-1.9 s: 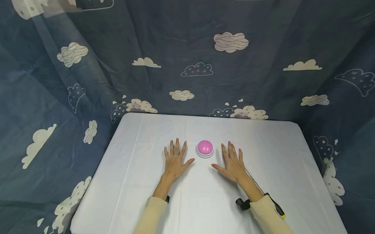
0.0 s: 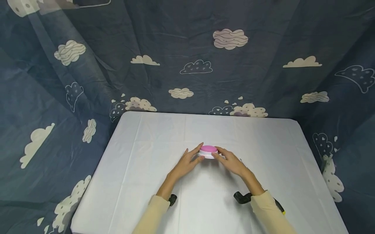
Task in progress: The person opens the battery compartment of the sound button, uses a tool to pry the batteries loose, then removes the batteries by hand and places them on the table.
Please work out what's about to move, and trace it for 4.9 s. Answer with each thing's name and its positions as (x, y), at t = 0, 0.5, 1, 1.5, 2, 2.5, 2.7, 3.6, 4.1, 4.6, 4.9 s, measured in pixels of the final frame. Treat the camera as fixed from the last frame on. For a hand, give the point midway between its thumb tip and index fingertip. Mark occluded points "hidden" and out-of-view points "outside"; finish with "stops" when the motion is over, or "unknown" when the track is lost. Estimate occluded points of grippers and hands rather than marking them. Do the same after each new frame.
right hand: (218, 149) (217, 151) (219, 147) (219, 149) (217, 154) stops

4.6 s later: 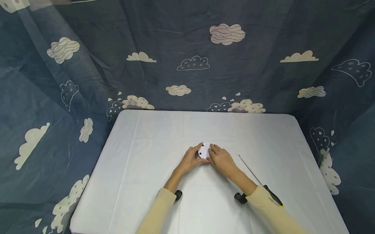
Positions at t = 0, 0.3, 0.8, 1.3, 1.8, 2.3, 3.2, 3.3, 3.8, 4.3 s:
white battery cover: (206, 155) (205, 154) (205, 154) (205, 154) (207, 155) (207, 155) (237, 132) stops
right hand: (214, 153) (215, 153) (214, 154) (213, 155) (214, 156) (215, 155) (240, 132) (240, 133) (244, 135) (250, 137)

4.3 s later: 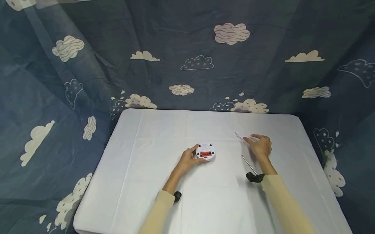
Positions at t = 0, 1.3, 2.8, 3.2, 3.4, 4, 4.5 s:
black and yellow screwdriver: (250, 166) (247, 154) (238, 144) (245, 153) (245, 157) (246, 161) (250, 159)
right hand: (253, 137) (261, 156) (250, 144) (260, 154) (260, 159) (258, 163) (263, 161)

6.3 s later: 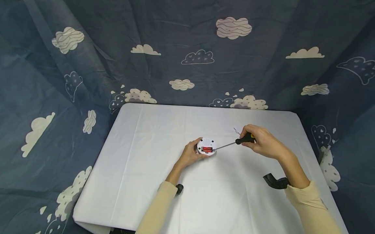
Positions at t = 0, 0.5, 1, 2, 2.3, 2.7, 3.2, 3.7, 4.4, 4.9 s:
black and yellow screwdriver: (235, 142) (234, 142) (242, 140) (250, 142) (258, 144) (270, 150) (269, 159) (261, 164) (263, 154) (263, 154)
right hand: (247, 143) (245, 142) (248, 144) (261, 145) (269, 148) (281, 157) (277, 166) (267, 173) (244, 148) (217, 147)

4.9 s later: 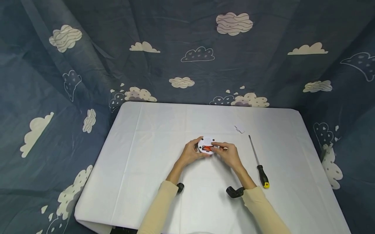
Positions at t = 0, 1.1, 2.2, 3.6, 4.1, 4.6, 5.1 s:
red battery: (208, 148) (246, 130) (280, 133) stops
right hand: (217, 146) (253, 131) (284, 135) (213, 150) stops

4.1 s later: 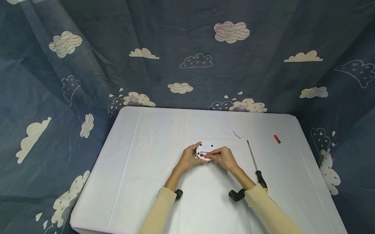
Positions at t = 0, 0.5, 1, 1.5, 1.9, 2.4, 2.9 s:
red battery: (204, 155) (204, 155) (204, 154) (216, 145) (241, 137) (269, 136) (271, 137)
right hand: (212, 155) (210, 155) (211, 153) (222, 145) (247, 138) (275, 137) (278, 138)

